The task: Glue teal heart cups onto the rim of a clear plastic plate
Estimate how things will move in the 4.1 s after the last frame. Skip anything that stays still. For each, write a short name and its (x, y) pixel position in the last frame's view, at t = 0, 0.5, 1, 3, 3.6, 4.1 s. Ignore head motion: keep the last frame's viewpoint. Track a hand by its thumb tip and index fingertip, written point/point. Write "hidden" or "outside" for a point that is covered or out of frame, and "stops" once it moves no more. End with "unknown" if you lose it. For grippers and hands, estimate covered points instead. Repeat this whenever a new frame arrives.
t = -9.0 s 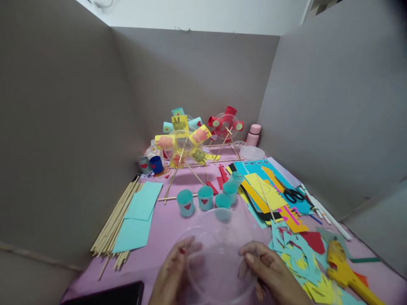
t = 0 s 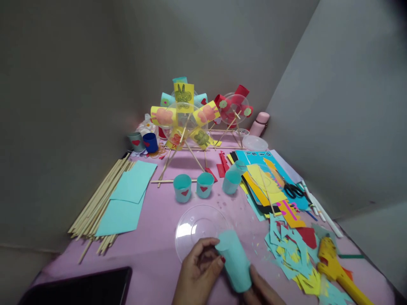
teal paper cup with red heart: (235, 260) (240, 258) (235, 253) (237, 241) (234, 237) (235, 228)
clear plastic plate: (202, 235) (202, 235) (202, 239) (203, 228) stops
left hand: (223, 256)/(218, 246) (222, 253)/(219, 255) (201, 267)/(205, 258) (214, 259)/(212, 242) (214, 258)/(212, 236) (209, 255)/(211, 237)

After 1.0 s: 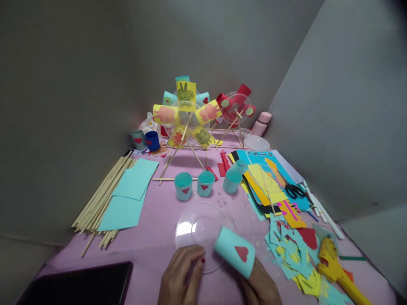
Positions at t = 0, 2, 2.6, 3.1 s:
teal paper cup with red heart: (235, 252) (237, 240) (234, 235) (236, 226)
clear plastic plate: (202, 236) (203, 226) stops
left hand: (200, 264)/(205, 255) (214, 257)/(212, 240) (214, 256)/(212, 234) (209, 253)/(211, 235)
right hand: (240, 275)/(232, 256) (239, 255)/(233, 249) (239, 257)/(232, 243) (246, 252)/(242, 236)

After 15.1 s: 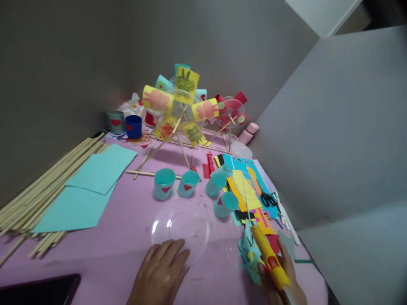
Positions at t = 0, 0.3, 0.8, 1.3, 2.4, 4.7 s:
teal paper cup with red heart: (226, 204) (226, 204) (226, 204) (226, 205) (231, 229) (217, 255)
yellow hot glue gun: (270, 258) (284, 258) (282, 261) (283, 259) (283, 259) hidden
right hand: (263, 259)/(279, 237) (289, 260)/(298, 248) (283, 265)/(290, 248) (227, 212)/(232, 198) (231, 242)/(224, 231) (219, 261)/(221, 237)

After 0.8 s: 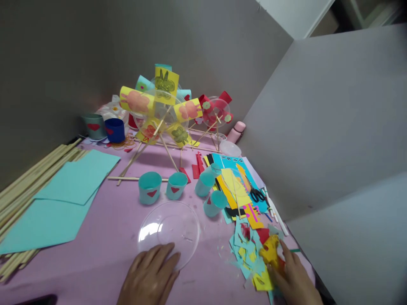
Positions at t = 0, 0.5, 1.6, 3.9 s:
teal paper cup with red heart: (215, 203) (214, 205) (222, 228) (209, 255)
right hand: (273, 258)/(280, 240) (215, 212)/(220, 198) (221, 242)/(214, 231) (212, 262)/(212, 237)

